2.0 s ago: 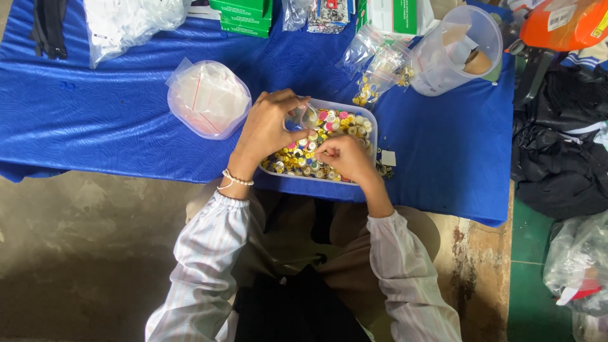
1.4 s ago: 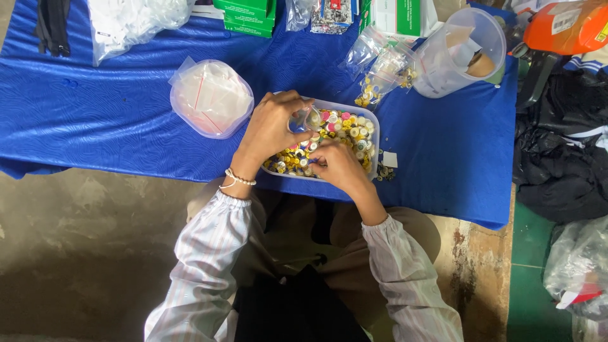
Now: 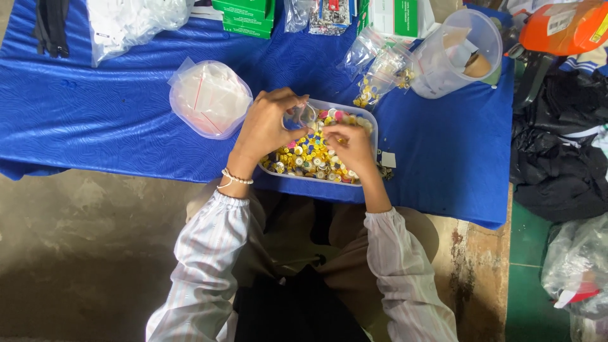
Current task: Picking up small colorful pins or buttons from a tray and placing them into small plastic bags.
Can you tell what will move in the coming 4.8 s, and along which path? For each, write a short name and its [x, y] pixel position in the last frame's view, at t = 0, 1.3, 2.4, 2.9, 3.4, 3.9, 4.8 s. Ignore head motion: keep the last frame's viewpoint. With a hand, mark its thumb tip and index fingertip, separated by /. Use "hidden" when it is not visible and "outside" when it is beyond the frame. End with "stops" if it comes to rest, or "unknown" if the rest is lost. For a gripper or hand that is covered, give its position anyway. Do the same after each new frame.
left hand: [309, 130]/[308, 101] [307, 128]/[306, 101] [313, 133]/[312, 113] [305, 134]/[307, 106] stops
right hand: [331, 138]/[322, 129] [329, 139]/[322, 136] [332, 120]/[328, 113] [310, 147]/[310, 143] [310, 144]/[312, 141] [314, 141]/[307, 144] [314, 142]/[312, 138]

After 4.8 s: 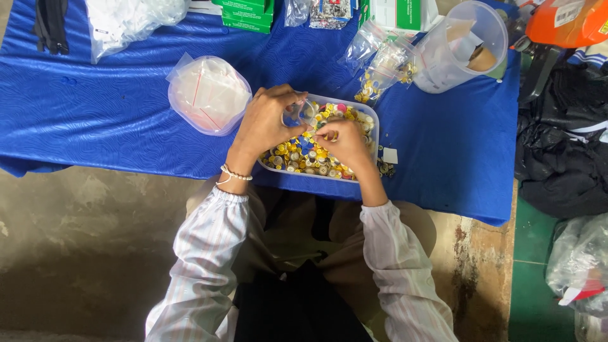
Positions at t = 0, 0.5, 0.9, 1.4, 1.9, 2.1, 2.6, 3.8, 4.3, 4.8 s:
right hand: [314, 137]/[312, 134] [318, 119]/[321, 114] [305, 143]/[301, 136] [305, 141]/[307, 139] [316, 125]/[314, 104] [316, 133]/[312, 127] [307, 141]/[306, 141] [332, 130]/[334, 117] [306, 147]/[310, 137] [311, 127]/[312, 122]

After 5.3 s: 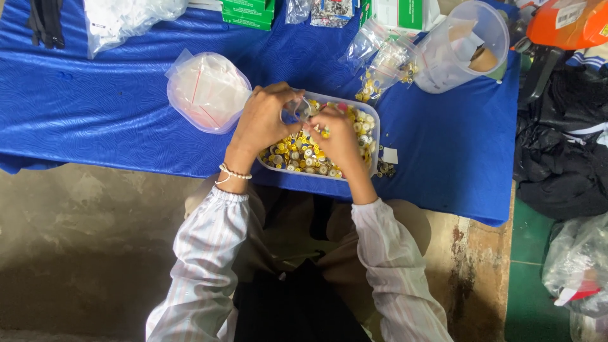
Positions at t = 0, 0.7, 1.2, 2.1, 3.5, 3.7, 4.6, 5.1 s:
small clear zip bag: [297, 111] [291, 105] [295, 109] [308, 119] [307, 113] [306, 113] [309, 116] [314, 122]
small blue button: hidden hidden [318, 121] [331, 101] hidden hidden hidden hidden
left hand: [301, 126]/[300, 103] [294, 120]/[297, 89] [297, 123]/[302, 95] [310, 132]/[314, 109] [310, 128]/[310, 105] [310, 128]/[309, 105] [310, 129]/[312, 107] [317, 135]/[320, 114]
right hand: [309, 129]/[307, 123] [298, 130]/[301, 123] [322, 120]/[319, 110] [331, 109]/[338, 91] [339, 126]/[339, 119] [334, 124]/[336, 120] [338, 120]/[338, 116] [350, 122]/[347, 117]

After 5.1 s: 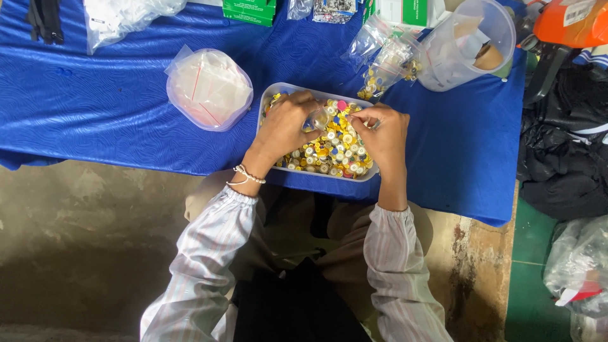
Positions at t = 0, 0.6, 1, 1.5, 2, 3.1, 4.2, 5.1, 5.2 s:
small clear zip bag: [315, 120] [310, 114] [307, 111] [312, 117] [313, 116] [290, 99] [291, 99] [293, 101] [299, 104]
small blue button: hidden hidden hidden [336, 113] [318, 117] hidden hidden hidden hidden
left hand: [318, 133]/[321, 112] [312, 130]/[312, 109] [309, 126]/[311, 103] [312, 132]/[318, 108] [310, 130]/[316, 107] [297, 113]/[298, 85] [300, 112]/[300, 82] [299, 115]/[303, 83] [304, 119]/[306, 91]
right hand: [351, 120]/[349, 115] [338, 120]/[335, 114] [335, 126]/[336, 121] [336, 116]/[337, 111] [326, 116]/[323, 109] [296, 132]/[299, 127] [309, 124]/[304, 118] [317, 112]/[317, 108] [318, 107]/[318, 102]

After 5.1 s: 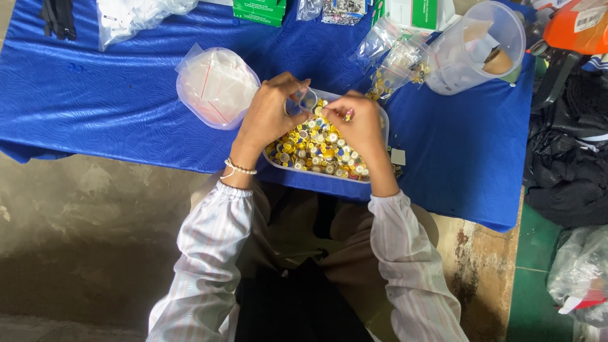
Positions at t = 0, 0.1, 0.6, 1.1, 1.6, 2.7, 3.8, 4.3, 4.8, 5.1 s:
small clear zip bag: [301, 102] [306, 105] [297, 89] [298, 87] [303, 92] [316, 105] [323, 112] [325, 110] [326, 102] [327, 105]
left hand: [307, 115]/[311, 84] [311, 120]/[314, 92] [306, 103]/[303, 75] [311, 98]/[303, 67] [311, 109]/[313, 75] [320, 121]/[327, 89] [327, 115]/[327, 104] [322, 111]/[331, 90] [319, 107]/[332, 87] [332, 134]/[337, 78]
right hand: [325, 113]/[324, 109] [326, 108]/[326, 103] [312, 110]/[315, 111] [273, 132]/[276, 122] [268, 131]/[274, 129] [334, 105]/[334, 99] [339, 112]/[329, 104] [332, 107]/[325, 95] [345, 100]/[340, 93] [341, 99]/[337, 90]

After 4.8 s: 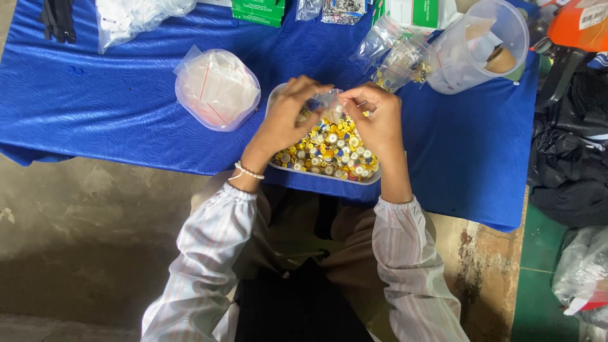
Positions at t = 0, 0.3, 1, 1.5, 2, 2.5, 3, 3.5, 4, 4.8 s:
small clear zip bag: [326, 105] [327, 107] [309, 96] [301, 86] [302, 88] [305, 90] stops
left hand: [319, 109]/[332, 90] [332, 136]/[336, 80] [324, 113]/[313, 83] [320, 99]/[298, 76] [321, 104]/[302, 77] [322, 106]/[305, 79] [326, 108]/[308, 82] [326, 108]/[308, 82] [326, 109]/[309, 81] [321, 111]/[307, 83]
right hand: [345, 102]/[339, 95] [341, 101]/[337, 92] [348, 119]/[344, 110] [284, 154]/[280, 146] [334, 137]/[332, 134] [300, 138]/[298, 147] [326, 132]/[326, 131] [301, 150]/[297, 152] [303, 136]/[301, 136] [292, 152]/[291, 154]

